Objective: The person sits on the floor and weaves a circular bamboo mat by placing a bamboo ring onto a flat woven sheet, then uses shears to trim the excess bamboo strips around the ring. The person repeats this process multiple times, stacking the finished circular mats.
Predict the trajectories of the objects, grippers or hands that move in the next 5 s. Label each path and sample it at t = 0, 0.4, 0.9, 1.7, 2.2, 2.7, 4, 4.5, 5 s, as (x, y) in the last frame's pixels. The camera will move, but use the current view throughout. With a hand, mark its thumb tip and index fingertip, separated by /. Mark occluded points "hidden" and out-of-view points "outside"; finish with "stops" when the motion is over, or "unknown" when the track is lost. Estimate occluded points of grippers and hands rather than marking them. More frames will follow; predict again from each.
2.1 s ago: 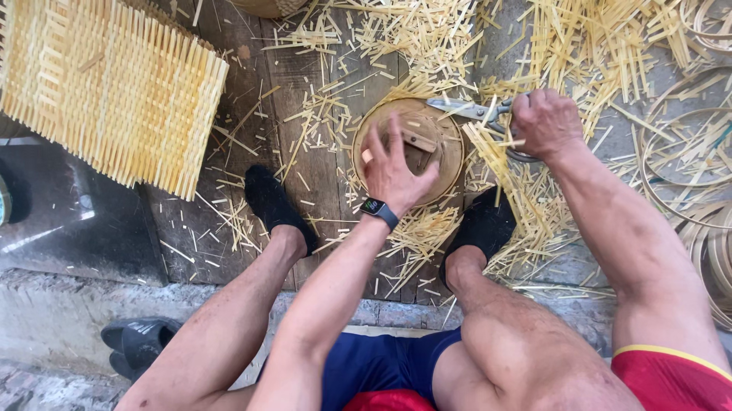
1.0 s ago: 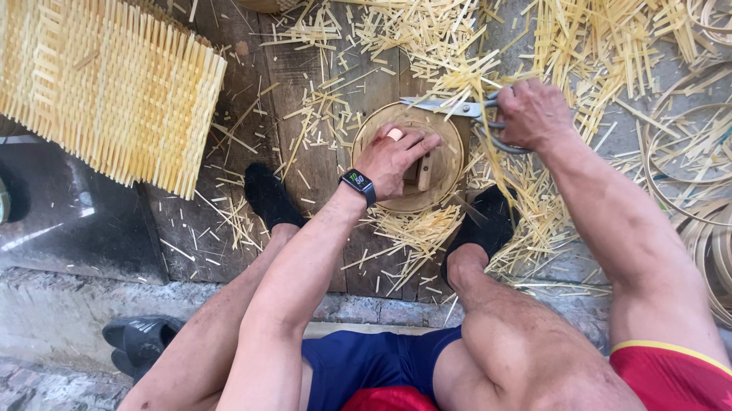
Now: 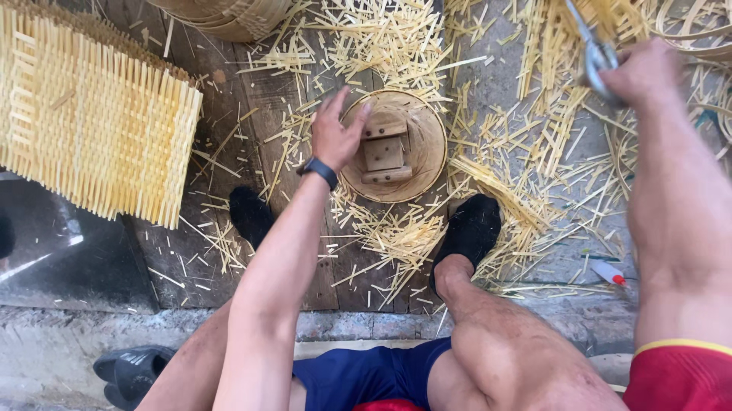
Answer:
large metal shears: (595, 51) (544, 79) stops
round wooden mold with handle: (391, 146) (402, 160) (400, 159) (403, 147) (399, 146) (404, 147) (541, 139) (534, 132) (536, 129)
round rimmed woven bamboo mat: (391, 146) (402, 160) (400, 159) (403, 147) (399, 146) (390, 133) (378, 107) hidden hidden
left hand: (371, 107)/(346, 83) (415, 105)/(407, 97) (365, 89)/(362, 88) (373, 182)/(378, 181) (367, 174)/(371, 176) (364, 159)/(363, 135) (392, 174)/(399, 153) unknown
right hand: (581, 82)/(613, 78) (456, 151)/(460, 139) (448, 159)/(456, 155) (442, 177)/(437, 179) (433, 181)/(481, 131) (410, 161)/(432, 141) (524, 145)/(591, 111) (517, 137)/(588, 101) (518, 136)/(589, 97)

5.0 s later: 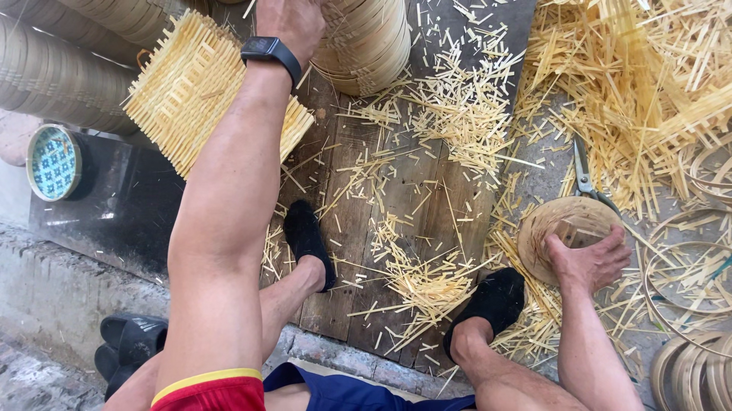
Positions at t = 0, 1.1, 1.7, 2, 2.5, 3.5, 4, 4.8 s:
round wooden mold with handle: (570, 237) (440, 211) (440, 208) hidden hidden hidden hidden hidden
woven bamboo sheet: (204, 91) (227, 140) (267, 146) (430, 222) (441, 207) (438, 205) (446, 208) (446, 208)
woven bamboo sheet: hidden hidden (194, 119) (400, 167) (253, 138) (210, 185) stops
thin bamboo ring: hidden hidden hidden hidden hidden hidden outside (483, 244)
left hand: outside/(315, 3) (317, 177)/(312, 148) (226, 150)/(231, 134) (379, 236)/(386, 209) (244, 184)/(242, 170) (386, 207)/(381, 194) (360, 185)/(344, 167) (410, 190)/(416, 210)
right hand: (552, 240)/(619, 226) (492, 235)/(486, 231) (521, 237)/(514, 237) (528, 234)/(501, 234) (483, 248)/(488, 241) (485, 225)/(493, 214) (664, 311)/(665, 312) (577, 217)/(564, 246)

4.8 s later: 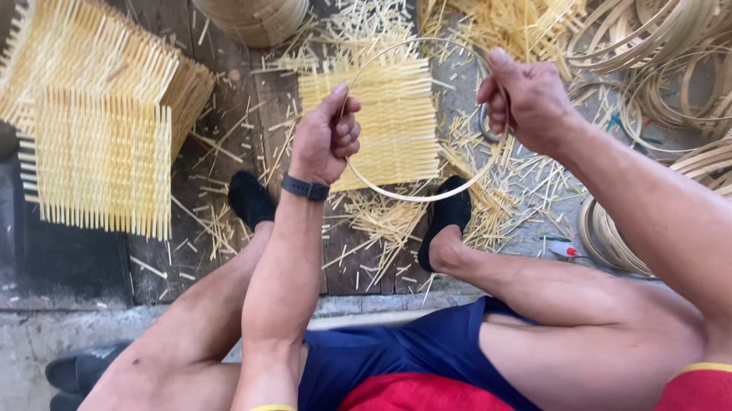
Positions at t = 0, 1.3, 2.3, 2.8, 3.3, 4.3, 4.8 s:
woven bamboo sheet: (372, 123) (372, 123) (372, 123) (372, 123) (372, 123) (387, 116) (376, 139)
thin bamboo ring: (421, 119) (373, 126) (378, 131) (374, 131) (377, 132) (382, 125) (376, 139)
left hand: (337, 88)/(348, 109) (323, 137)/(316, 129) (327, 141)/(316, 137) (322, 140)/(315, 135) (328, 140)/(318, 129) (368, 76)/(368, 79) (369, 77)/(360, 95)
right hand: (494, 55)/(489, 94) (423, 120)/(425, 110) (427, 123)/(443, 116) (423, 121)/(427, 116) (406, 126)/(421, 105) (360, 157)/(359, 122) (392, 74)/(401, 108)

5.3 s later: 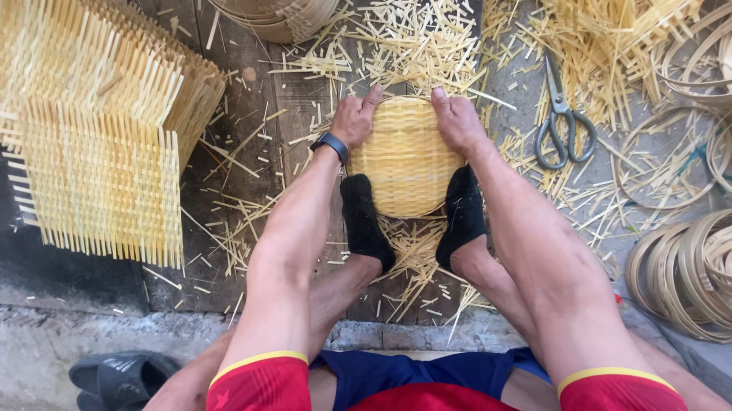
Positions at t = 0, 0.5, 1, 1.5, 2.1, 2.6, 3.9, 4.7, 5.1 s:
large metal shears: (559, 108) (559, 108) (534, 109) (540, 162) (497, 170) (493, 151) (497, 144) (554, 126) (554, 126)
round wooden mold with handle: hidden hidden (419, 164) (422, 152) (418, 154) (429, 159) (438, 168) (424, 174) (423, 174)
woven bamboo sheet: (403, 155) (431, 114) (414, 163) (415, 156) (416, 157) (425, 162) (433, 168) (422, 174) (422, 175)
thin bamboo ring: (403, 156) (434, 112) (419, 164) (422, 152) (418, 154) (429, 159) (438, 168) (424, 174) (423, 173)
left hand: (379, 85)/(365, 119) (416, 127)/(407, 107) (395, 190)/(367, 165) (435, 174)/(384, 126) (439, 174)/(389, 126) (436, 190)/(413, 128) (432, 197)/(422, 133) (424, 146)/(397, 100) (418, 139)/(405, 123)
right hand: (437, 87)/(442, 119) (632, 128)/(654, 132) (533, 156)/(555, 142) (519, 179)/(523, 189) (483, 188)/(509, 189) (494, 162)/(516, 153) (516, 153)/(528, 162) (447, 155)/(459, 150) (446, 156)/(458, 150)

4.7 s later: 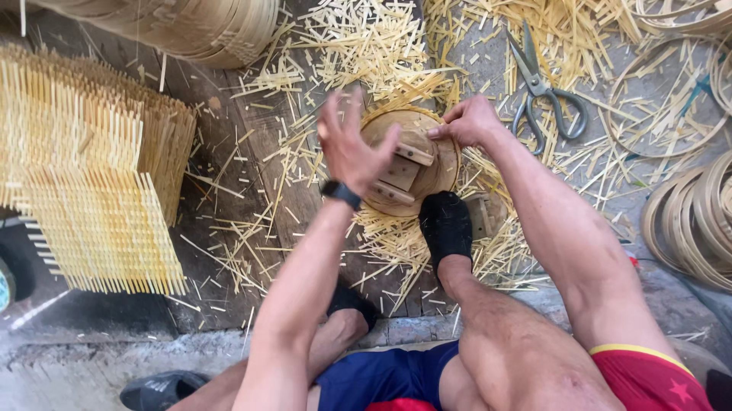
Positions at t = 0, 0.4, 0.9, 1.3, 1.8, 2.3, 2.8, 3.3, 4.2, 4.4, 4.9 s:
large metal shears: (540, 89) (540, 89) (540, 89) (540, 89) (540, 86) (531, 108) (480, 133) (472, 117) (462, 102) (474, 108) (484, 110)
round wooden mold with handle: (406, 162) (404, 164) (405, 159) (406, 151) (413, 135) (401, 147) (397, 151) (391, 152) (403, 150) stops
woven bamboo sheet: (406, 162) (404, 164) (405, 159) (406, 151) (413, 135) (401, 147) (397, 151) (391, 152) (403, 150) stops
thin bamboo ring: (406, 162) (404, 163) (406, 157) (406, 149) (413, 135) (401, 147) (397, 151) (391, 152) (403, 150) stops
left hand: (398, 135)/(358, 93) (396, 125)/(382, 110) (393, 111)/(375, 86) (414, 170)/(384, 130) (434, 168)/(381, 122) (403, 172)/(402, 121) (396, 178)/(413, 127) (427, 167)/(392, 126) (413, 188)/(425, 146) (414, 190)/(418, 137) (428, 176)/(399, 117)
right hand: (432, 136)/(446, 127) (429, 138)/(443, 127) (431, 129)/(442, 121) (443, 158)/(445, 158) (522, 139)/(549, 121) (525, 151)/(549, 128) (483, 151)/(515, 126) (485, 129)/(508, 113) (479, 118)/(503, 93) (501, 104)/(515, 104) (504, 111)/(524, 112)

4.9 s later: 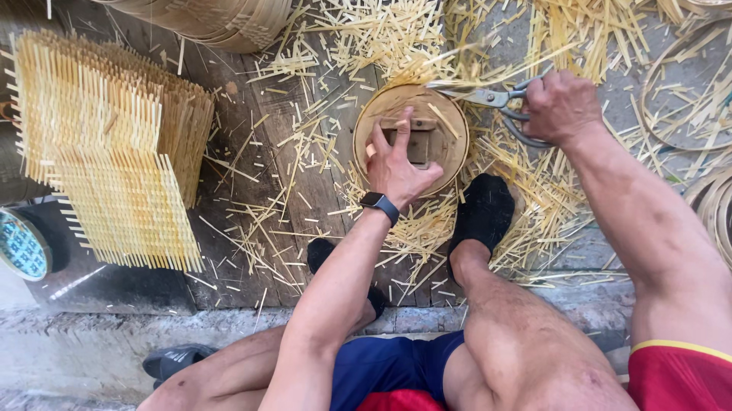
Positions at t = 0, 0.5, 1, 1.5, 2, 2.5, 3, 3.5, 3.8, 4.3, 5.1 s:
large metal shears: (498, 99) (493, 105) (540, 65) (535, 87) stops
round wooden mold with handle: (412, 140) (415, 145) (415, 145) (411, 153) (412, 156) (419, 150) (416, 144) (420, 148) (419, 143) (413, 144) (412, 131)
woven bamboo sheet: (412, 140) (415, 145) (415, 145) (411, 153) (412, 156) (419, 150) (416, 144) (420, 148) (419, 143) (413, 144) (395, 124)
thin bamboo ring: (412, 140) (415, 145) (415, 145) (411, 152) (412, 155) (419, 150) (416, 144) (420, 148) (419, 143) (413, 144) (400, 126)
left hand: (436, 168)/(407, 106) (422, 186)/(436, 121) (423, 179)/(433, 118) (398, 94)/(395, 101) (382, 89)/(379, 99) (369, 159)/(363, 153) (360, 151)/(367, 151) (361, 129)/(369, 131) (356, 130)/(365, 130) (392, 196)/(388, 185) (397, 166)/(370, 131)
right hand: (521, 101)/(543, 102) (512, 112)/(543, 99) (532, 100)/(564, 95) (468, 130)/(475, 116) (457, 134)/(464, 129) (469, 154)/(475, 150) (462, 154)/(459, 149) (469, 151)/(463, 148) (472, 146)/(466, 145) (462, 155)/(462, 153) (419, 153)/(446, 119)

